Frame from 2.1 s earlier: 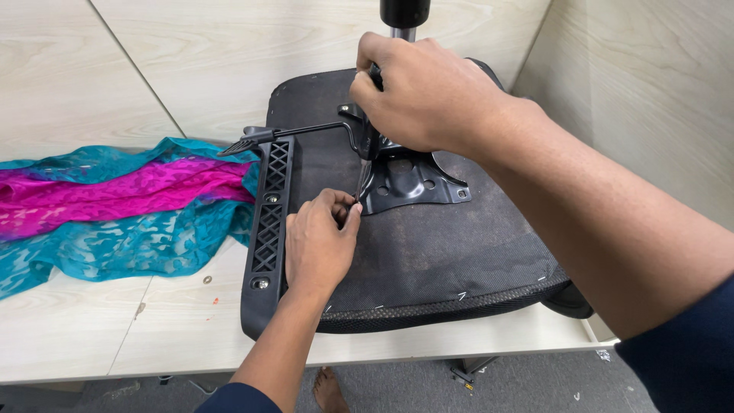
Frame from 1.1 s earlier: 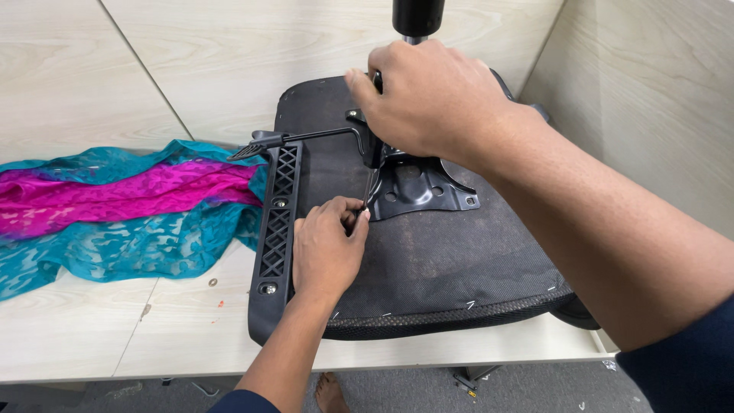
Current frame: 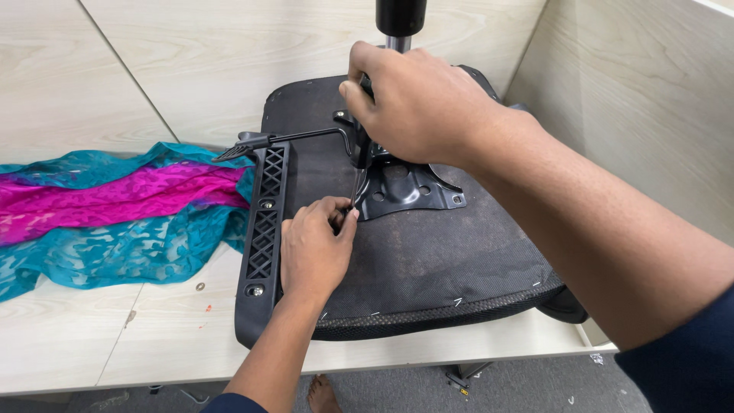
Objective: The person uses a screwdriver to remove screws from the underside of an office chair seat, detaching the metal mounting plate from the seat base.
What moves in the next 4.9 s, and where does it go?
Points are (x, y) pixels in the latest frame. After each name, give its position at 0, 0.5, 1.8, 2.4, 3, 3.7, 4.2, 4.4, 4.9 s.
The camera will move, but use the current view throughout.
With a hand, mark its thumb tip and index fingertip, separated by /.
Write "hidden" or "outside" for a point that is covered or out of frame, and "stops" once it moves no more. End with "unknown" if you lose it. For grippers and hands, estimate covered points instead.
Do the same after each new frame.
right hand: (348, 85)/(363, 79) (347, 88)/(357, 87) (351, 92)/(362, 86) (361, 86)/(374, 84) (356, 87)/(380, 98) (358, 87)/(368, 83) (351, 89)/(363, 91) (356, 99)/(366, 92) (344, 87)/(357, 76)

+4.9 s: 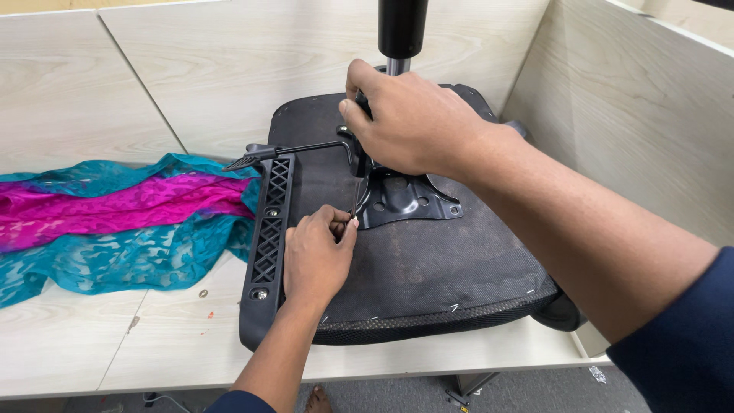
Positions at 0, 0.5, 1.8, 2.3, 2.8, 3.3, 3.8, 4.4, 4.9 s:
black-handled screwdriver: (359, 156) (360, 156) (354, 161) (355, 170) (360, 163) (344, 166) (344, 165) (356, 159) (358, 160)
right hand: (347, 104)/(359, 93) (345, 107)/(359, 95) (341, 107)/(360, 101) (343, 126)/(356, 113) (352, 123)/(361, 113) (334, 124)/(348, 113) (328, 120)/(342, 114) (334, 107)/(364, 123) (336, 113)/(368, 121)

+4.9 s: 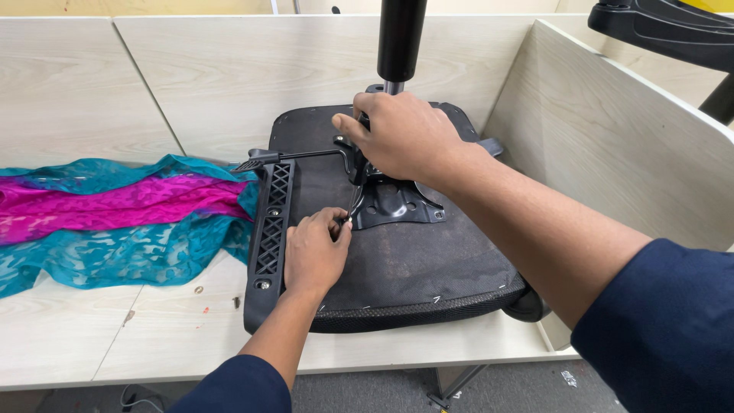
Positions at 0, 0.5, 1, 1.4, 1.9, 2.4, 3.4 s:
right hand: (342, 121)/(368, 130) (345, 123)/(365, 128) (333, 122)/(348, 116) (331, 122)/(343, 124) (345, 118)/(353, 118) (355, 117)/(363, 117) (366, 122)/(381, 113)

